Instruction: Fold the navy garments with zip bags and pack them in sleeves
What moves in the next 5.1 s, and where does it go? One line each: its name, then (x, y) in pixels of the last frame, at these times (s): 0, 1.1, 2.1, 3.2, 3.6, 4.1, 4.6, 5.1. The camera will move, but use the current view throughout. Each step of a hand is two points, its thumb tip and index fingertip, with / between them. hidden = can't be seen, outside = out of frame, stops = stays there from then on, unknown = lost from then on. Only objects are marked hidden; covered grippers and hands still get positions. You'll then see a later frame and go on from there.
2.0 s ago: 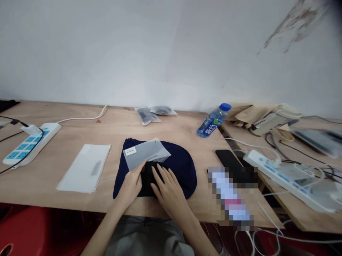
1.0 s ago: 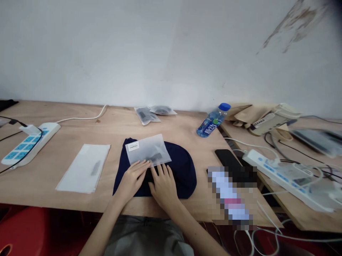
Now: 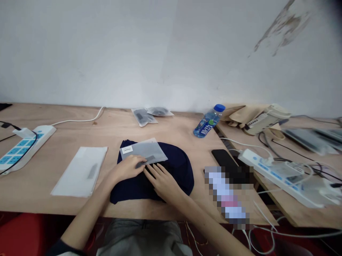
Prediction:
frosted zip bag: (144, 152) (147, 151) (150, 151) (149, 153) (149, 153) (149, 154) (147, 155) (147, 158)
folded black garment: (146, 169) (150, 162) (151, 164) (148, 157) (150, 152) (150, 153) (149, 154) (148, 159)
left hand: (145, 165)/(150, 161) (147, 162)/(154, 160) (146, 162)/(153, 156) (135, 165)/(140, 159) (137, 167)/(144, 159) (132, 167)/(131, 172) (138, 171)/(135, 179) (129, 173)/(127, 181)
right hand: (154, 181)/(144, 169) (146, 176)/(138, 174) (160, 170)/(154, 162) (149, 173)/(143, 162) (148, 167)/(143, 159) (142, 173)/(139, 178) (139, 170)/(139, 175) (168, 157)/(171, 165)

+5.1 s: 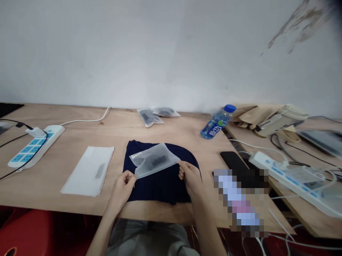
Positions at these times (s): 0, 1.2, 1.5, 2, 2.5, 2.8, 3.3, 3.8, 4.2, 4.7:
frosted zip bag: (154, 159) (152, 127) stops
folded black garment: (156, 160) (153, 129) stops
navy garment: (161, 176) (157, 172) (159, 173) (158, 170) (159, 173) (160, 172) (160, 178) (161, 183) (162, 184) (158, 185)
left hand: (136, 174)/(134, 182) (134, 156)/(137, 155) (132, 143)/(135, 141) (129, 140)/(130, 140) (130, 149)/(131, 148) (129, 145)/(128, 144) (122, 156)/(120, 157) (116, 194)/(119, 191) (155, 184)/(155, 165) (138, 173)/(134, 163)
right hand: (176, 159)/(179, 166) (178, 147)/(177, 146) (181, 147)/(181, 149) (183, 143)/(180, 145) (177, 143)/(173, 143) (178, 141)/(176, 143) (187, 158)/(184, 157) (197, 195)/(193, 189) (195, 171)/(195, 166) (169, 173)/(172, 170)

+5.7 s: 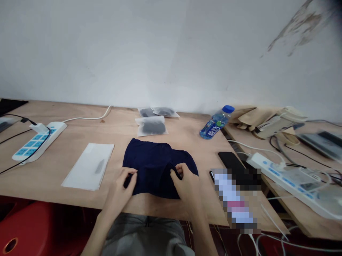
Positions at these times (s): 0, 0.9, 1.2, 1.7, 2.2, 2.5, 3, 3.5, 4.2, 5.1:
navy garment: (154, 179) (140, 182) (139, 182) (140, 181) (164, 196) (176, 211) (158, 184) (159, 186) (159, 182) (162, 179)
frosted zip bag: (89, 166) (89, 166) (89, 166) (88, 164) (141, 152) (157, 163) (156, 160) stops
left hand: (134, 174)/(136, 171) (133, 167)/(132, 163) (123, 169)/(124, 166) (99, 169)/(101, 169) (128, 165)/(136, 162) (145, 171)/(158, 163) (141, 179)/(158, 163) (145, 179)/(161, 167) (144, 178)/(161, 165) (159, 170)/(163, 164)
right hand: (174, 169)/(175, 171) (149, 172)/(147, 169) (143, 170)/(148, 171) (148, 169)/(149, 167) (179, 193)/(165, 185) (193, 199)/(177, 196) (166, 178)/(160, 176) (165, 170)/(164, 172) (168, 177)/(158, 174) (168, 189)/(165, 176)

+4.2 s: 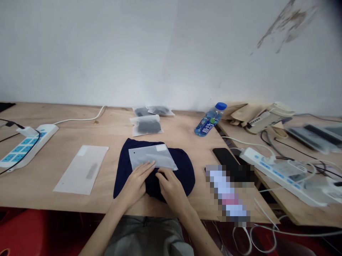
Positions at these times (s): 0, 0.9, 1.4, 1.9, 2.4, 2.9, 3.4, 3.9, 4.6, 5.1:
navy garment: (154, 182) (158, 178) (156, 175) (155, 167) (153, 166) (153, 163) (153, 160) (150, 158) (150, 158) (153, 164)
left hand: (140, 178)/(157, 165) (155, 170)/(158, 163) (157, 167)/(163, 162) (148, 173)/(155, 160) (149, 173)/(157, 163) (153, 172)/(162, 162) (146, 169)/(153, 157) (152, 172)/(160, 161) (151, 172)/(159, 161) (172, 162)/(179, 164)
right hand: (164, 176)/(154, 173) (164, 188)/(161, 175) (162, 183)/(155, 169) (166, 190)/(158, 176) (155, 187)/(149, 170) (158, 173)/(152, 168) (161, 190)/(154, 177) (151, 176)/(148, 167) (151, 179)/(148, 169) (177, 170)/(176, 173)

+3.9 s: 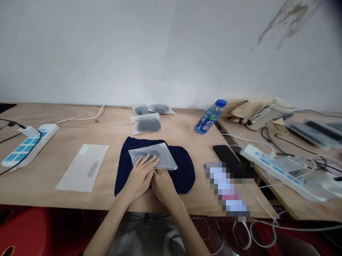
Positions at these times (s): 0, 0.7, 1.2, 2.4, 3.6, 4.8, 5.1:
navy garment: (151, 156) (151, 156) (153, 162) (154, 160) (163, 138) (175, 121) (175, 121)
frosted zip bag: (152, 157) (152, 156) (153, 162) (154, 160) (163, 137) (175, 121) (175, 121)
left hand: (153, 169)/(161, 159) (152, 170)/(159, 159) (173, 159)/(180, 162) (174, 147)/(175, 150) (126, 148)/(129, 149) (121, 197)/(123, 186) (113, 198)/(117, 193)
right hand: (151, 174)/(149, 165) (151, 177)/(149, 167) (178, 167)/(177, 171) (173, 157)/(172, 162) (185, 136)/(180, 135) (187, 193)/(185, 186) (192, 194)/(190, 189)

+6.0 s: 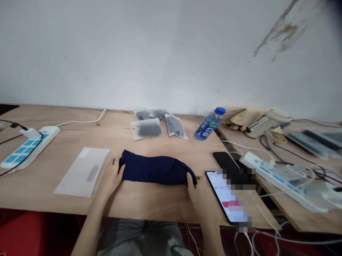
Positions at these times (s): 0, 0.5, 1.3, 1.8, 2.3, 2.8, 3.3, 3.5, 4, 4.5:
navy garment: (156, 169) (144, 167) (149, 169) (145, 174) (143, 173) (147, 177) (148, 177) (148, 177) (150, 181) (155, 196)
frosted zip bag: (83, 171) (83, 171) (83, 171) (83, 171) (83, 171) (83, 169) (83, 169) (83, 170) (114, 162) (146, 167)
left hand: (124, 164)/(123, 156) (121, 166)/(123, 163) (132, 173)/(134, 171) (135, 171)/(131, 165) (120, 170)/(116, 170) (94, 178)/(94, 178) (92, 179)/(94, 177) (91, 185)/(92, 182) (105, 178)/(108, 176) (132, 180)/(140, 165)
right hand: (188, 175)/(191, 175) (157, 160)/(158, 155) (160, 167)/(162, 160) (152, 196)/(139, 187) (150, 176)/(153, 169) (155, 177)/(154, 171) (155, 178)/(154, 172) (156, 179)/(154, 171) (160, 182)/(155, 174) (166, 188)/(157, 185)

